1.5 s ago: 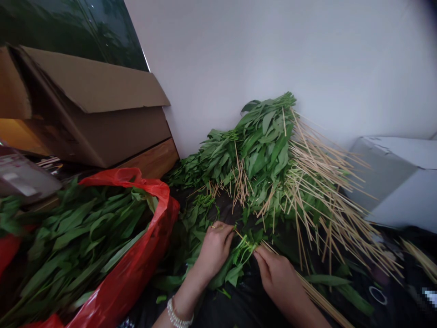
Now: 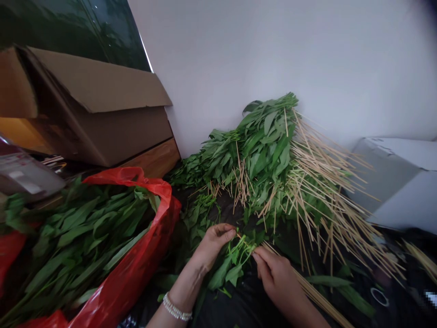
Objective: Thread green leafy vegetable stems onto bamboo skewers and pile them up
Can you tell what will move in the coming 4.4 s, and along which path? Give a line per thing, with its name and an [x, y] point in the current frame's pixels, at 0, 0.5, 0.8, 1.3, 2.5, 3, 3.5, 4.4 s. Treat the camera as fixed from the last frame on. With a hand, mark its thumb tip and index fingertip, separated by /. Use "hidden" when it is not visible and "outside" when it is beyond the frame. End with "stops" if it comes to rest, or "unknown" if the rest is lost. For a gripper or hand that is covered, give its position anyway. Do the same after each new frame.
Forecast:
left hand: [238, 232]/[235, 231] [241, 236]/[235, 219] [231, 226]/[232, 222] [237, 239]/[237, 237] [233, 228]/[234, 224] [232, 228]/[234, 223] [233, 229]/[235, 225] [235, 233]/[233, 230]

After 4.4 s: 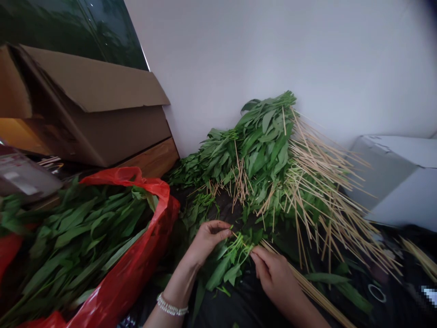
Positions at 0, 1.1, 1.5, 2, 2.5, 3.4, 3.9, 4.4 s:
bamboo skewer with leafy stems: [244, 245] [236, 273] [236, 273] [246, 243] [246, 242] [246, 242] [244, 246] [242, 251]
green leafy stem: hidden hidden [216, 253] [214, 244] [217, 247] [219, 249] [220, 254] [217, 258]
left hand: [233, 233]/[232, 229] [225, 222]/[227, 222] [231, 236]/[234, 229] [229, 224]/[230, 221] [233, 227]/[235, 224] [235, 230]/[234, 226] [237, 238]/[236, 236] [207, 212]/[210, 210]
right hand: [252, 255]/[257, 270] [247, 278]/[256, 294] [245, 276]/[254, 292] [253, 252]/[256, 269] [253, 252]/[255, 269] [253, 253]/[256, 271] [251, 254]/[255, 272] [249, 256]/[253, 275]

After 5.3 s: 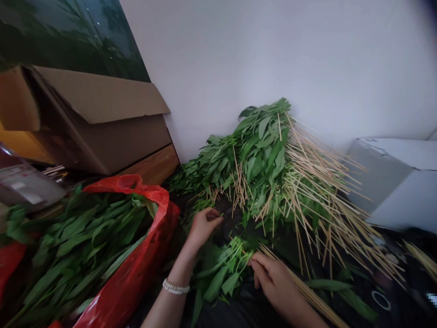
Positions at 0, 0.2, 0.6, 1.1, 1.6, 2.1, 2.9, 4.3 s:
green leafy stem: [207, 229] [213, 246] [215, 248] [218, 250] [218, 250] [218, 251] [218, 250] [219, 254]
left hand: [224, 219]/[222, 217] [230, 229]/[231, 224] [233, 232]/[233, 228] [234, 236]/[236, 232] [235, 235]/[236, 233] [234, 234]/[237, 230] [233, 231]/[237, 231] [230, 230]/[234, 230]

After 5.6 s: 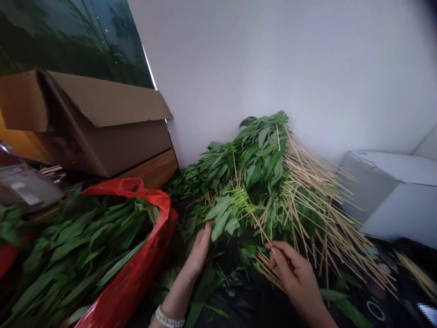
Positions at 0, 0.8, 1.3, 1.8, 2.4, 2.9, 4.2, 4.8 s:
bamboo skewer with leafy stems: [251, 216] [218, 174] [229, 157] [230, 160] [230, 160] hidden hidden hidden
bunch of green leafy stems: hidden hidden hidden hidden [192, 216] [192, 216] [199, 214] [215, 259]
right hand: [272, 251]/[265, 249] [242, 195]/[235, 195] [226, 166]/[230, 161] [222, 179]/[225, 172] [228, 256]/[228, 261] [222, 247]/[220, 249] [269, 267]/[257, 264] [305, 282]/[301, 291]

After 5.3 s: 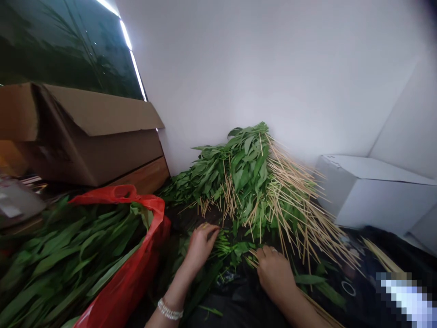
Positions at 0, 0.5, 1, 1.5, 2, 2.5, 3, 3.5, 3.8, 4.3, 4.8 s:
bamboo skewer: hidden hidden hidden [324, 276] [300, 278] [308, 263] [297, 278] [266, 263] [266, 266] [266, 269] [267, 270]
bunch of green leafy stems: [213, 251] [202, 259] stops
green stem with broad leaf: hidden hidden [212, 240] [203, 234] [208, 256] [182, 230] [211, 256] [208, 258] stops
left hand: [220, 230]/[223, 230] [224, 251]/[228, 247] [223, 232]/[226, 226] [210, 228]/[211, 224] [228, 237]/[229, 232] [195, 224]/[192, 213] [233, 241]/[235, 235] [233, 241]/[232, 236] [233, 241]/[233, 237] [234, 243]/[235, 239] [235, 244]/[236, 243]
right hand: [266, 262]/[260, 260] [267, 260]/[257, 257] [273, 263]/[261, 255] [276, 260]/[269, 255] [277, 261]/[260, 241] [268, 252]/[260, 239] [274, 260]/[259, 239] [265, 268]/[252, 247] [264, 270]/[251, 250] stops

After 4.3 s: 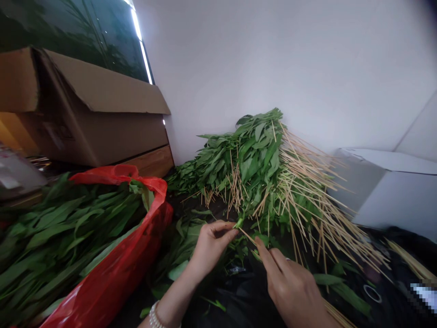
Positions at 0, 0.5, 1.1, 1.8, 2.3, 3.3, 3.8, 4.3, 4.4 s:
bamboo skewer: [277, 261] [277, 264] [276, 262] [263, 278] [271, 266] [276, 262] [273, 258] stops
green stem with broad leaf: [212, 248] [213, 248] [236, 261] [232, 291] [234, 268] [239, 260] stops
left hand: [239, 231]/[241, 228] [241, 233]/[241, 232] [226, 220]/[235, 226] [220, 238]/[231, 235] [229, 226]/[231, 219] [238, 231]/[235, 224] stops
right hand: [276, 266]/[259, 242] [275, 266]/[258, 243] [270, 262]/[258, 259] [257, 283]/[249, 284] [269, 267]/[253, 252] [269, 262]/[257, 245] [266, 261]/[258, 243] [268, 262]/[260, 251] [268, 263]/[260, 253]

